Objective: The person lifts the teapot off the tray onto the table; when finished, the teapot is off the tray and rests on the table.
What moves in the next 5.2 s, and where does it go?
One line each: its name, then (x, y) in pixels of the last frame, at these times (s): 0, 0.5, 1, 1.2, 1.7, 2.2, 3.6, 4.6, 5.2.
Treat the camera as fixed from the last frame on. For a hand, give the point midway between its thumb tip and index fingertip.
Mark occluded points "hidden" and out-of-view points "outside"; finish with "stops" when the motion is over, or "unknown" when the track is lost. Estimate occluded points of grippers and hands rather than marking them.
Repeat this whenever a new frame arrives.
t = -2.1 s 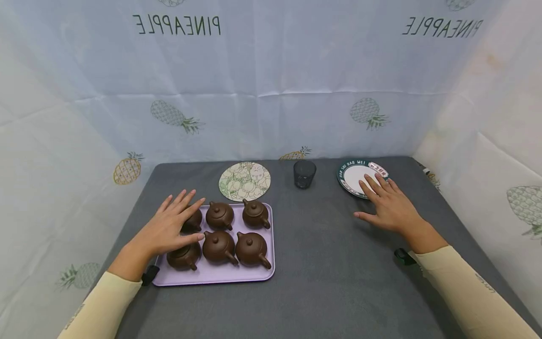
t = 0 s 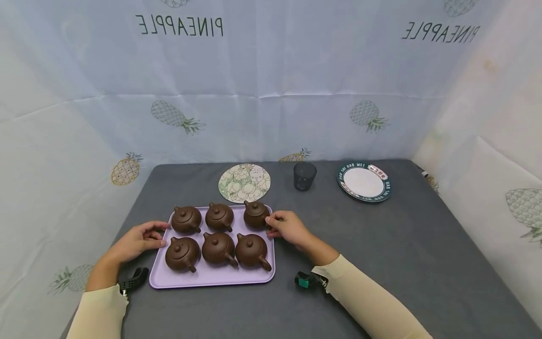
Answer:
brown clay teapot: (256, 216) (262, 214) (287, 215) (289, 214) stops
brown clay teapot: (252, 250) (252, 250) (252, 250) (252, 250) (252, 250) (252, 250) (251, 250) (289, 215) (319, 204)
right hand: (265, 226) (277, 224) (302, 224) (304, 223) (305, 221) (306, 220) (264, 268) (311, 230) (339, 217)

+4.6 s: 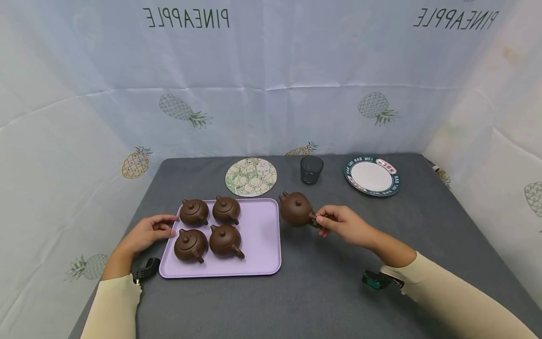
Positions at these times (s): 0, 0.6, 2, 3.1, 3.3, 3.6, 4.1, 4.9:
brown clay teapot: (296, 209) (325, 198) (327, 203) stops
brown clay teapot: (226, 210) (226, 210) (226, 210) (226, 210) (226, 210) (226, 210) (225, 210) (236, 205)
right hand: (317, 224) (346, 211) (346, 212) (270, 229) (251, 237) (239, 225) (231, 222) (249, 211)

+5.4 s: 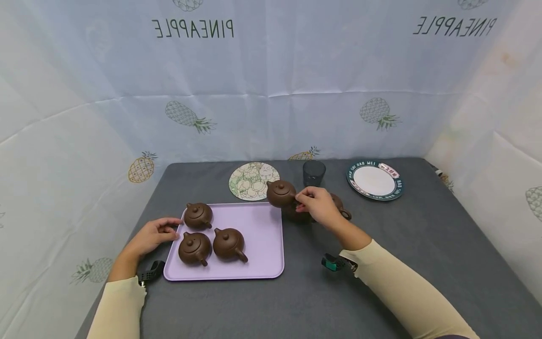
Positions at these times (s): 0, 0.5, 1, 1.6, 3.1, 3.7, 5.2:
brown clay teapot: (281, 194) (325, 188) (357, 192) (366, 205) stops
right hand: (296, 199) (344, 193) (377, 199) (387, 211) (332, 212) (249, 246) (254, 263)

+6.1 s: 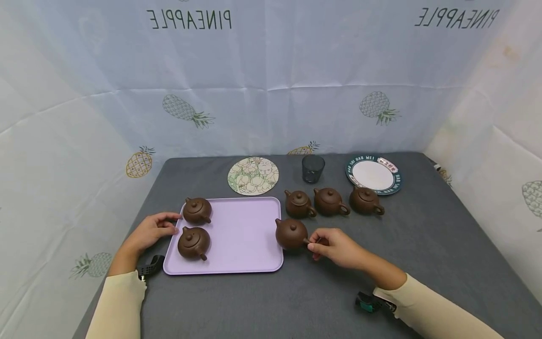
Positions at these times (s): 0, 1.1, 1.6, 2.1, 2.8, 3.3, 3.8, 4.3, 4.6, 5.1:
brown clay teapot: (196, 211) (196, 211) (196, 211) (196, 211) (196, 211) (195, 212) (201, 208) (218, 204) (238, 206) (274, 207)
right hand: (309, 251) (318, 255) (300, 234) (229, 239) (201, 220) (204, 220) (211, 215) (232, 210) (255, 212) (294, 215)

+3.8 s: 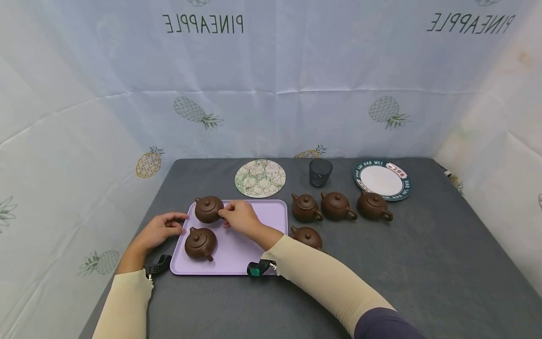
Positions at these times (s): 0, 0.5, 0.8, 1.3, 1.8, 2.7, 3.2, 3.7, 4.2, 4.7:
brown clay teapot: (208, 209) (226, 205) (246, 208) (282, 210) (320, 216) (343, 243) stops
right hand: (218, 216) (240, 212) (262, 214) (301, 218) (342, 227) (366, 253) (365, 254) (365, 253) (332, 238) (240, 260)

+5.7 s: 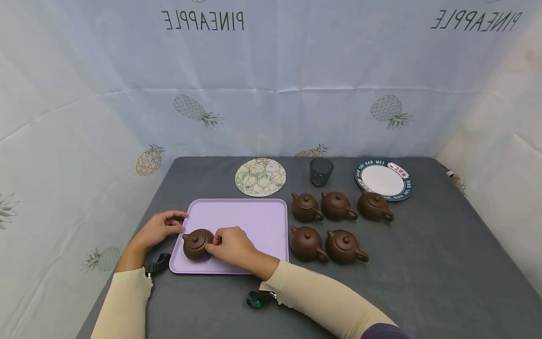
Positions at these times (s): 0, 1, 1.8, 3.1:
brown clay teapot: (198, 245) (254, 225) (331, 210) (380, 245)
right hand: (209, 251) (268, 232) (348, 222) (402, 254)

